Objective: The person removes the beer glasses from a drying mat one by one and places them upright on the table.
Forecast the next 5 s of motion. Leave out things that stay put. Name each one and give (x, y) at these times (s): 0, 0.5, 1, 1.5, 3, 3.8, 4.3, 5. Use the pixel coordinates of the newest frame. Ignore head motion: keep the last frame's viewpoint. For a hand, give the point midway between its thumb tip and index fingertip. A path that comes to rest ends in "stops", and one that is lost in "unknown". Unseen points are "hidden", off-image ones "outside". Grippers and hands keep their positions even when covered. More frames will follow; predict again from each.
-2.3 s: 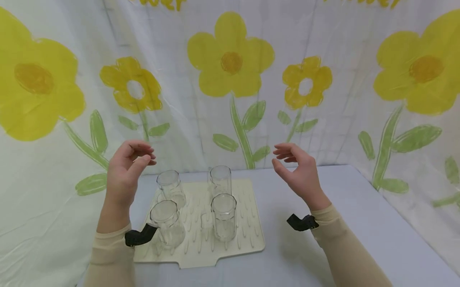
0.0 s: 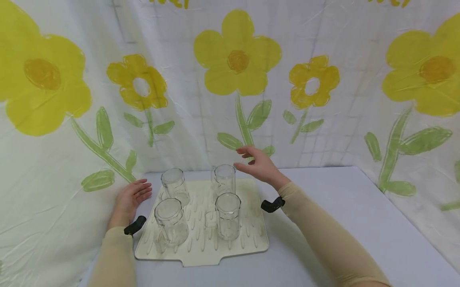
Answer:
clear glass beer mug: (225, 179) (225, 180) (225, 180) (228, 175) (273, 161) (274, 157) (273, 160) (256, 175)
left hand: (141, 181) (141, 181) (142, 181) (141, 180) (142, 180) (118, 150) (160, 146) (226, 178)
right hand: (232, 158) (218, 173) (218, 176) (221, 169) (272, 152) (276, 148) (273, 151) (258, 166)

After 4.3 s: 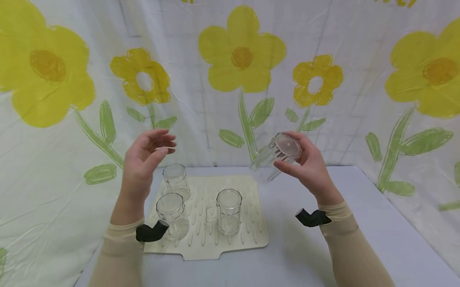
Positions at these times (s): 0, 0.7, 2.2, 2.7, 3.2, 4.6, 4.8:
clear glass beer mug: (277, 157) (260, 171) (255, 183) (244, 177) (236, 173) (227, 201) (227, 201)
left hand: (164, 141) (230, 174) (243, 196) (226, 183) (213, 170) (229, 187) (230, 188)
right hand: (276, 149) (262, 163) (260, 175) (258, 174) (246, 180) (243, 192) (244, 194)

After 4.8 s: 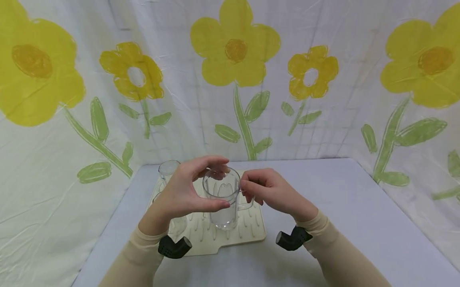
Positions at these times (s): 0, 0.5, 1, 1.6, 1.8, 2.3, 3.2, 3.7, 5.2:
clear glass beer mug: (223, 197) (226, 194) (253, 160) (270, 149) (273, 149) (276, 160) (273, 170) stops
left hand: (225, 184) (222, 179) (177, 150) (118, 143) (124, 150) (132, 169) stops
right hand: (240, 190) (244, 185) (271, 161) (284, 156) (288, 158) (287, 166) (284, 176) (287, 176) (224, 183)

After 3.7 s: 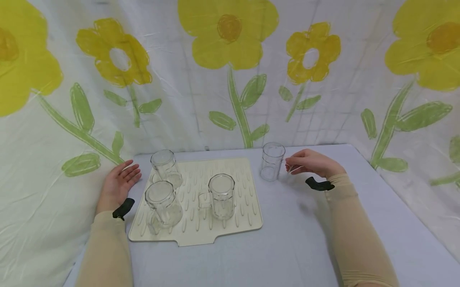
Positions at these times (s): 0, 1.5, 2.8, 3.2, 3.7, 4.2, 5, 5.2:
clear glass beer mug: (222, 197) (222, 197) (224, 194) (229, 180) (242, 166) (247, 161) stops
left hand: (125, 162) (127, 162) (124, 156) (112, 142) (106, 127) (165, 139) (227, 178) (225, 176)
right hand: (284, 165) (220, 175) (218, 179) (228, 165) (246, 153) (258, 147) stops

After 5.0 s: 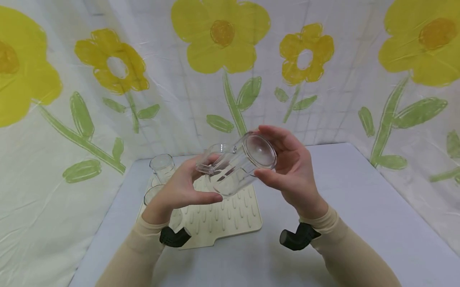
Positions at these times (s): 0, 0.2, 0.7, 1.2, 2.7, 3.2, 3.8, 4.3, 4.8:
clear glass beer mug: (242, 164) (240, 164) (226, 161) (213, 162) (195, 178) (200, 181) (208, 185) (210, 182) (235, 155)
left hand: (222, 179) (220, 178) (204, 169) (188, 159) (194, 164) (202, 172) (211, 179) (207, 172) (174, 152)
right hand: (253, 150) (253, 149) (251, 151) (240, 161) (211, 190) (228, 181) (228, 188) (232, 184) (258, 161)

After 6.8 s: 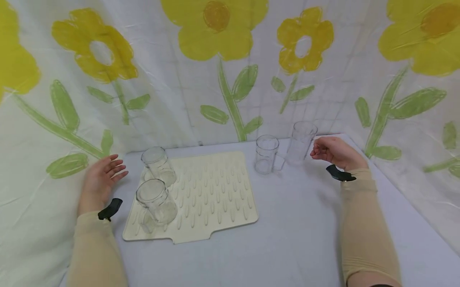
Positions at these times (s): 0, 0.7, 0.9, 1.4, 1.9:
left hand: (111, 158) (118, 163) (119, 164) (122, 165) (123, 167)
right hand: (312, 145) (309, 156) (309, 156) (308, 152) (319, 120)

